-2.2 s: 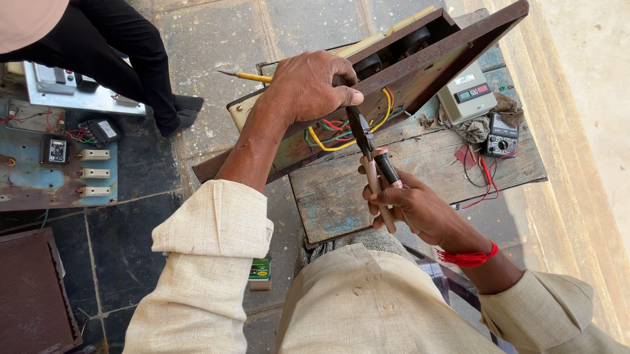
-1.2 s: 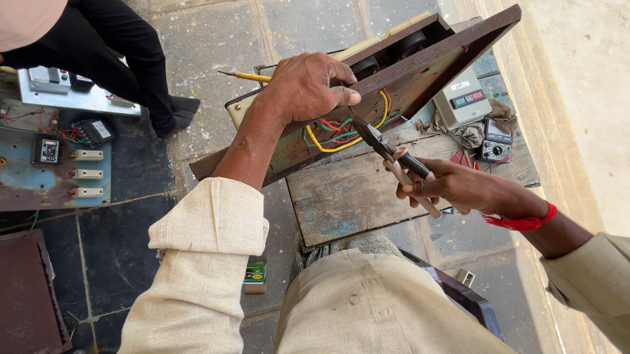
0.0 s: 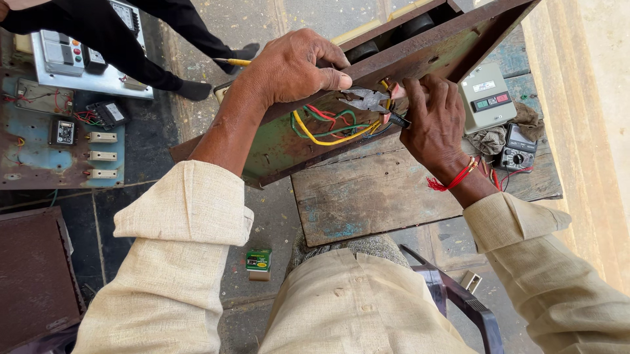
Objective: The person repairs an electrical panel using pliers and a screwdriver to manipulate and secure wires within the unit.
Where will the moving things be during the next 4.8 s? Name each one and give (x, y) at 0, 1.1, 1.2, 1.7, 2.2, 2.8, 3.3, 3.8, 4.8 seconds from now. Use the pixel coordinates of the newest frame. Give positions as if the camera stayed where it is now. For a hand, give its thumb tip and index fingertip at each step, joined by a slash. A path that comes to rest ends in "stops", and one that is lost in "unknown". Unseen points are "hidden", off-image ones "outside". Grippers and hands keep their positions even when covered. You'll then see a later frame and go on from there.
pliers with pink and black handles: (388, 103) (393, 101) (393, 100) (394, 99) (385, 109) (402, 136) (388, 137) (371, 136) (379, 157)
green-handled screwdriver with yellow shaft: (246, 63) (252, 65) (251, 65) (254, 65) (251, 65) (256, 60) (260, 60) (257, 58) (258, 65)
right hand: (417, 116)/(408, 81) (427, 118)/(423, 82) (426, 122)/(422, 85) (422, 122)/(417, 86) (402, 137)/(404, 93) (411, 170)/(400, 149) (407, 167)/(400, 172) (372, 169)/(372, 170) (393, 192)/(372, 182)

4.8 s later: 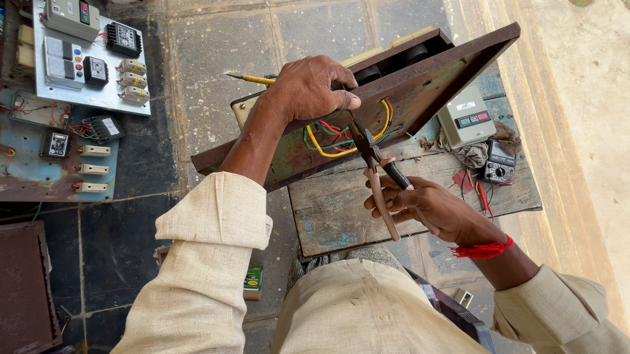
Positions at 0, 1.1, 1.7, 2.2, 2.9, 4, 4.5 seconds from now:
pliers with pink and black handles: (379, 167) (358, 162) (381, 157) (376, 159) (394, 151) (379, 162) (400, 174)
green-handled screwdriver with yellow shaft: (269, 82) (271, 80) (272, 82) (272, 81) (275, 83) (314, 101) (326, 38)
rusty brown electrical panel with wires: (368, 104) (371, 105) (373, 105) (371, 105) (373, 106) (372, 107) (393, 127)
left hand: (355, 108)/(352, 89) (355, 109)/(355, 88) (358, 110)/(357, 90) (357, 110)/(355, 91) (360, 111)/(358, 91) (347, 52)/(341, 71) outside
right hand: (393, 199)/(372, 191) (351, 193)/(357, 172) (404, 193)/(367, 179) (391, 191)/(364, 185) (405, 182)/(395, 183) (381, 193)/(373, 177) (394, 197)/(390, 180)

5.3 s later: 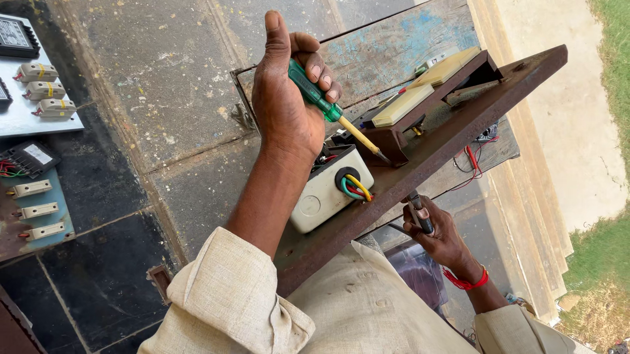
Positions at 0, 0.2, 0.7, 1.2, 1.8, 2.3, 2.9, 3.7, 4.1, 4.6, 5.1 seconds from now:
pliers with pink and black handles: (420, 211) (421, 214) (426, 221) (427, 226) (424, 243) (425, 243) (416, 227) (396, 218) (397, 221) (396, 224) (405, 230)
green-handled screwdriver with yellow shaft: (336, 114) (337, 113) (337, 118) (333, 121) (343, 127) (352, 127) (342, 118) (306, 97) (303, 99) (299, 93) (301, 94)
rusty brown electrical panel with wires: (413, 160) (413, 161) (420, 163) (418, 165) (415, 178) (417, 180) (414, 167) (408, 151) (403, 156) (400, 156) (408, 158)
left hand: (265, 28)/(309, 51) (262, 31)/(309, 52) (262, 45)/(308, 62) (252, 48)/(305, 67) (277, 48)/(324, 89) (299, 40)/(339, 75) (297, 38)/(333, 68) (249, 7)/(299, 39) (248, 9)/(298, 43) outside/(293, 33) outside/(298, 36)
right hand: (405, 224)/(407, 214) (404, 224)/(409, 215) (410, 225)/(408, 205) (411, 232)/(409, 212) (407, 242)/(405, 230) (410, 242)/(407, 228) (410, 235)/(404, 208) (402, 250)/(404, 206) (406, 260)/(391, 228) (416, 267)/(384, 238) (440, 274)/(382, 248)

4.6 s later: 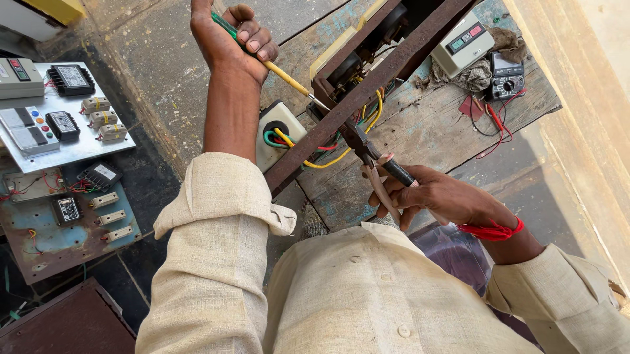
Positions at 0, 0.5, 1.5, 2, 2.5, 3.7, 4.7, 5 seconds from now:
pliers with pink and black handles: (377, 163) (377, 162) (372, 166) (375, 162) (370, 164) (373, 161) (375, 150) (379, 151)
green-handled screwdriver with yellow shaft: (266, 63) (266, 63) (267, 62) (268, 61) (267, 57) (273, 55) (278, 107) (281, 100)
left hand: outside/(243, 12) outside/(247, 12) outside/(238, 17) outside/(239, 16) outside/(237, 10) outside/(242, 5) (335, 123)/(320, 112) (328, 126)/(336, 87)
right hand: (400, 199)/(372, 181) (413, 196)/(363, 186) (380, 203)/(364, 194) (393, 203)/(364, 187) (386, 202)/(357, 186) (380, 198)/(366, 179) (390, 189)/(368, 172) (398, 189)/(377, 175)

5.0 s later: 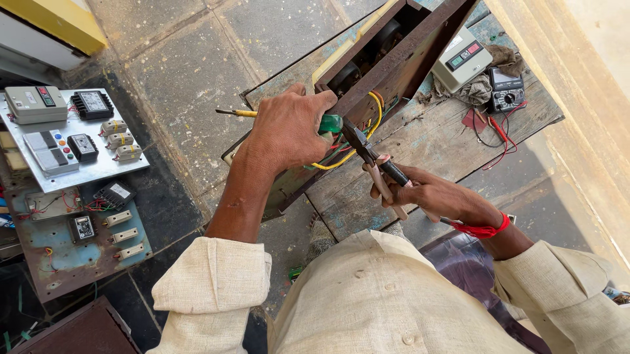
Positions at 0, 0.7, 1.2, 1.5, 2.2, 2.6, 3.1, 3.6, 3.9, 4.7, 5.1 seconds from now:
pliers with pink and black handles: (376, 162) (380, 156) (372, 160) (365, 160) (347, 152) (358, 154) (351, 149) (353, 152) (374, 148) (386, 138) (358, 148)
left hand: (323, 139)/(330, 102) (322, 132)/(328, 98) (323, 130)/(330, 93) (321, 130)/(325, 95) (328, 130)/(331, 93) (327, 127)/(328, 94) (325, 127)/(330, 90) (326, 128)/(326, 95) (327, 124)/(331, 90) (324, 123)/(331, 89) (325, 130)/(326, 95)
right hand: (397, 200)/(376, 186) (397, 193)/(382, 178) (377, 196)/(376, 197) (368, 195)/(362, 188) (339, 165)/(340, 153) (355, 180)/(350, 166) (336, 159)/(347, 167) (344, 167)/(349, 175) (376, 173)/(386, 184) (391, 167)/(409, 177) (347, 163)/(356, 165)

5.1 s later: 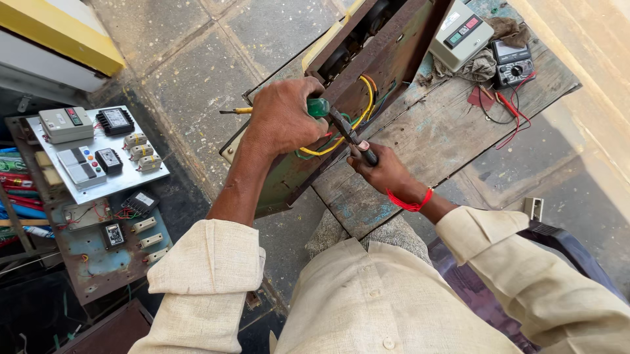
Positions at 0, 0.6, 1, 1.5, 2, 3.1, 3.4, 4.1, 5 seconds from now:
pliers with pink and black handles: (358, 144) (358, 143) (389, 109) (375, 144) (346, 148) (360, 152) (339, 151) (386, 114) (390, 137)
green-handled screwdriver with yellow shaft: (273, 109) (271, 107) (284, 115) (277, 112) (278, 108) (278, 114) (279, 109) (284, 114) (285, 109)
left hand: (318, 125)/(318, 91) (313, 119)/(306, 111) (330, 128)/(323, 125) (323, 122)/(316, 117) (320, 126)/(312, 115) (322, 127)/(314, 113) (324, 120)/(316, 103) (334, 130)/(328, 110) (326, 126)/(322, 110)
right hand: (348, 159)/(358, 161) (355, 165)/(362, 169) (439, 122)/(461, 122) (373, 167)/(390, 172) (337, 159)/(344, 160) (352, 172)/(365, 177) (324, 163)/(331, 160) (445, 116)/(459, 116) (409, 162)/(411, 168)

